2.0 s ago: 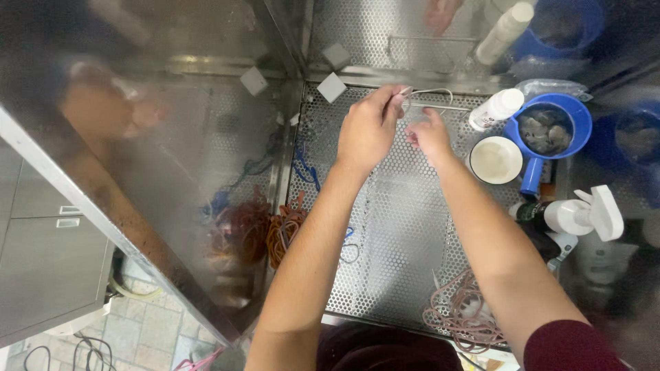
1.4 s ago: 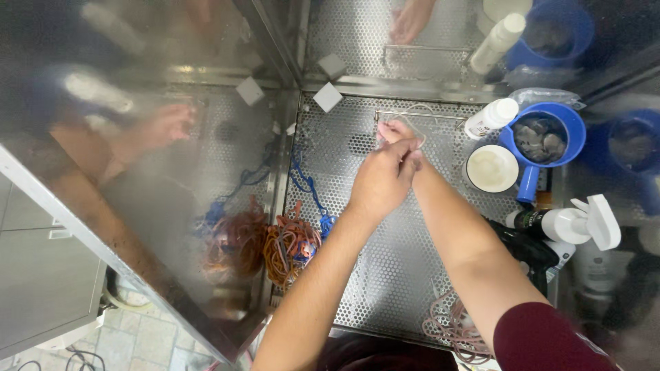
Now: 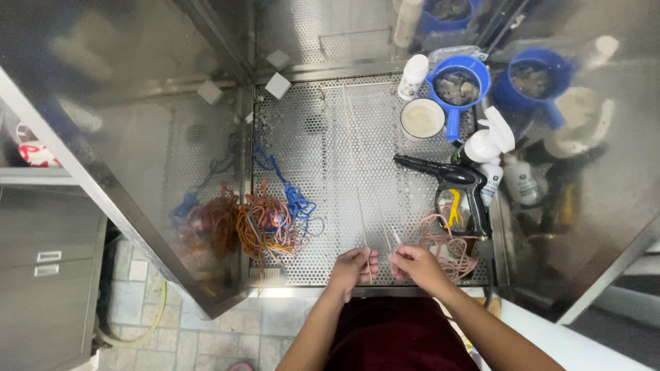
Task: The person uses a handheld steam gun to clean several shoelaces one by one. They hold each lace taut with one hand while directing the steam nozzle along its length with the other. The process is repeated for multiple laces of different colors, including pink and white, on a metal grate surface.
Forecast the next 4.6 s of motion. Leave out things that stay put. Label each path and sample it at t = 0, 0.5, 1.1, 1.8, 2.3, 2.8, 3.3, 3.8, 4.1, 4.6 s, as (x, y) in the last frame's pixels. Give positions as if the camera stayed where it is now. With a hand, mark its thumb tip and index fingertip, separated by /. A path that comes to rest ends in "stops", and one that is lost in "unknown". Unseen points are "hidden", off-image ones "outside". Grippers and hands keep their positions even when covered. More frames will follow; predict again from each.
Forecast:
black steam gun with yellow trigger: (460, 176) (460, 176) (460, 176) (460, 176) (455, 182) (499, 226) outside outside outside outside
white shoelace: (357, 185) (358, 205) (356, 203) (352, 190) (348, 191) (354, 201) (353, 199) (351, 195) (349, 193) (347, 198)
left hand: (367, 249)/(375, 253) (362, 257)/(367, 255) (362, 264)/(364, 265) (360, 284)/(362, 286) (352, 292)/(354, 294) (358, 284)/(361, 284) (360, 277)/(363, 277) (363, 279)/(365, 281) (363, 281)/(365, 283) (358, 293)/(360, 292)
right hand: (391, 257)/(391, 262) (374, 260)/(374, 259) (370, 272)/(370, 259) (389, 257)/(395, 242) (462, 216)/(479, 203) (485, 272)/(485, 244) outside outside outside outside

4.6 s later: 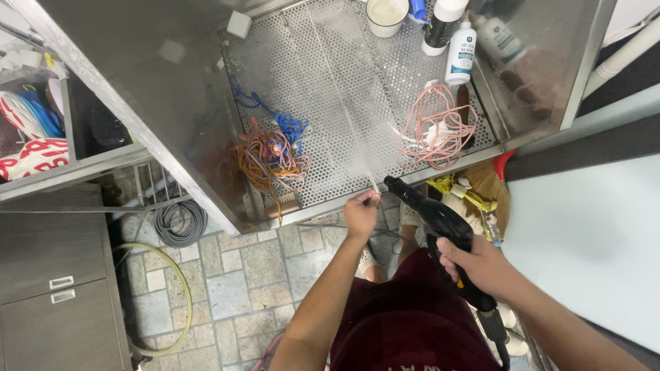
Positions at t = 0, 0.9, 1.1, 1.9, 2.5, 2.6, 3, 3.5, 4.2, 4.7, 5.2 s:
black steam gun with yellow trigger: (445, 223) (440, 208) (434, 201) (399, 154) (398, 158) (406, 159) (439, 193) (424, 180) (407, 155) (398, 139) (392, 128)
left hand: (377, 196)/(378, 195) (383, 199)/(383, 194) (384, 200)/(384, 196) (394, 193)/(398, 190) (371, 168)/(371, 169) (364, 170)/(364, 172) (365, 177)/(367, 180) (370, 183)/(371, 185) stops
right hand: (439, 242)/(451, 264) (434, 224)/(445, 244) (429, 218)/(439, 236) (393, 180)/(395, 177) (390, 181)/(393, 182) (399, 181)/(402, 185) (431, 216)/(446, 233) (415, 202)/(431, 218) (401, 178)/(418, 194) (392, 161)/(403, 173) (387, 148)/(399, 160)

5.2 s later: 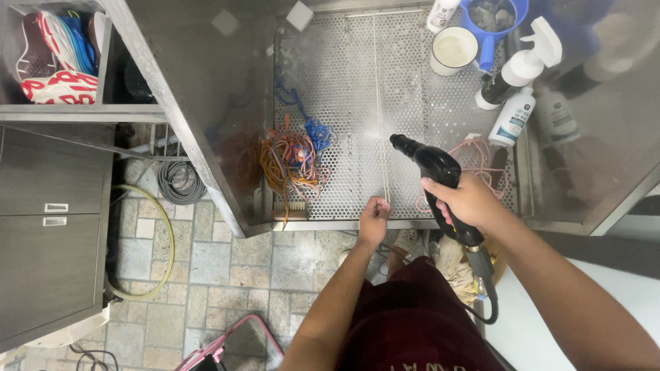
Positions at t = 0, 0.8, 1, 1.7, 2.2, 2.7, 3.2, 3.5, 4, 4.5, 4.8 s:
black steam gun with yellow trigger: (437, 167) (437, 155) (439, 162) (427, 155) (430, 151) (480, 182) (468, 233) (458, 250) (450, 246) (436, 181) (424, 145)
white shoelace: (378, 108) (378, 108) (379, 109) (403, 96) (400, 85) (391, 88) (383, 96) (382, 103) (383, 105) (377, 106) (372, 103)
left hand: (388, 205)/(388, 207) (387, 204)/(387, 206) (387, 204)/(387, 206) (425, 189)/(424, 186) (412, 158)/(414, 161) (398, 170)/(402, 173) (392, 191)/(397, 191) (390, 197)/(394, 196) (394, 200)/(397, 200) (391, 209)/(395, 208) (389, 211)/(393, 210)
right hand: (424, 184)/(432, 198) (425, 173)/(431, 186) (427, 186)/(431, 188) (420, 178)/(422, 175) (420, 176)/(423, 169) (468, 201)/(467, 207) (456, 250)/(464, 259) (444, 265)/(457, 284) (432, 258)/(446, 279) (421, 196)/(433, 213) (410, 162)/(421, 176)

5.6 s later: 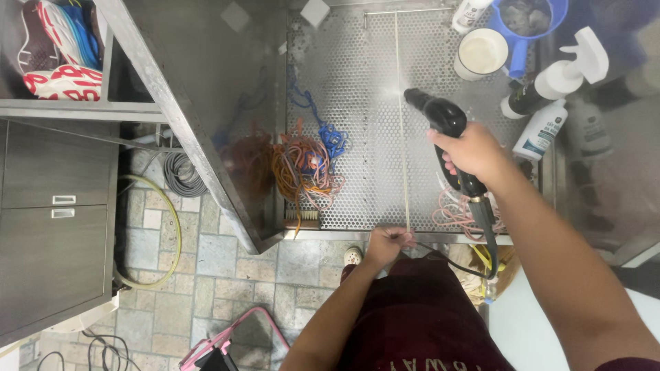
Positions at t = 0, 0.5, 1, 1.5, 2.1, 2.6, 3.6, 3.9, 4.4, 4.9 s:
black steam gun with yellow trigger: (444, 117) (483, 118) (499, 159) (472, 157) (452, 112) (452, 36) (445, 80) (441, 133) (459, 33) (468, 144)
white shoelace: (402, 124) (398, 93) (409, 67) (401, 67) (391, 72) (389, 73) (387, 70) (386, 69) (387, 72) (396, 73)
left hand: (409, 234)/(413, 233) (396, 189)/(373, 182) (396, 139)/(393, 142) (393, 144)/(392, 145) (387, 150)/(389, 153) (387, 152)/(390, 153) (384, 151)/(386, 153) (383, 150)/(385, 152) (382, 148)/(383, 149) (394, 154)/(393, 151)
right hand: (431, 134)/(441, 148) (483, 159)/(467, 139) (507, 178)/(487, 171) (468, 180)/(468, 194) (444, 131)/(446, 152) (441, 54)/(444, 75) (438, 98)/(442, 118) (436, 149)/(443, 168) (451, 59)/(445, 75) (459, 163)/(459, 179)

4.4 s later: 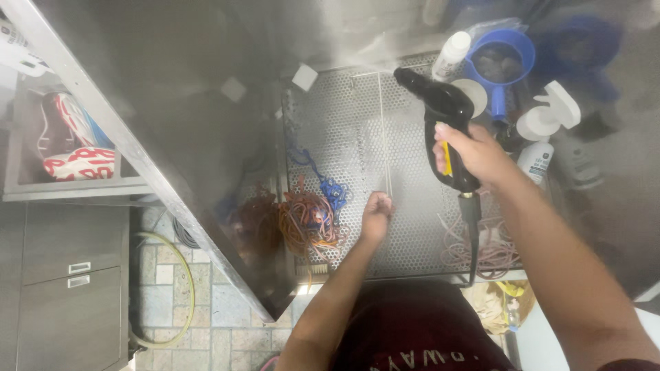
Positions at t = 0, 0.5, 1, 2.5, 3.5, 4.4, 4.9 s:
black steam gun with yellow trigger: (447, 103) (472, 196) (470, 244) (447, 149) (516, 157) (518, 141) (518, 141)
white shoelace: (385, 136) (391, 139) (390, 142) (389, 148) (378, 153) (405, 153) (407, 154)
left hand: (388, 198)/(390, 199) (401, 205)/(400, 202) (396, 214)/(394, 208) (399, 222)/(405, 223) (378, 236)/(380, 237) (421, 237)/(425, 238) (427, 240)/(432, 242)
right hand: (442, 129)/(439, 141) (464, 219)/(467, 233) (462, 264)/(467, 276) (439, 178)/(445, 194) (521, 178)/(553, 156) (422, 212)/(417, 210) (420, 199)/(417, 203)

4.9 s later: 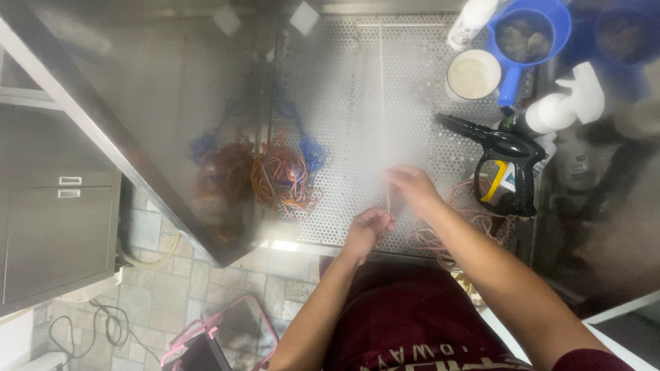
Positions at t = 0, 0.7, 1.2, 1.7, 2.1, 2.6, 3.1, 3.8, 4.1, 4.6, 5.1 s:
white shoelace: (384, 124) (400, 142) (419, 224) (448, 211) (529, 202) (452, 197) stops
pink shoelace: hidden hidden hidden hidden hidden (281, 191) (306, 188) (418, 123) (423, 122) (418, 112) (425, 96)
left hand: (387, 217)/(392, 220) (396, 213)/(398, 202) (370, 173)/(370, 175) (409, 221)/(415, 208) (310, 178)/(302, 166) (287, 189)/(285, 185) (296, 197)/(297, 187) outside outside outside outside
right hand: (389, 174)/(387, 178) (387, 268)/(390, 274) (562, 313)/(531, 312) (473, 218)/(468, 216) (527, 202)/(534, 207) (378, 199)/(382, 181) (327, 184)/(322, 178) (482, 228)/(479, 228) (492, 260)/(495, 260) (493, 261)/(493, 250) (472, 247)/(476, 223)

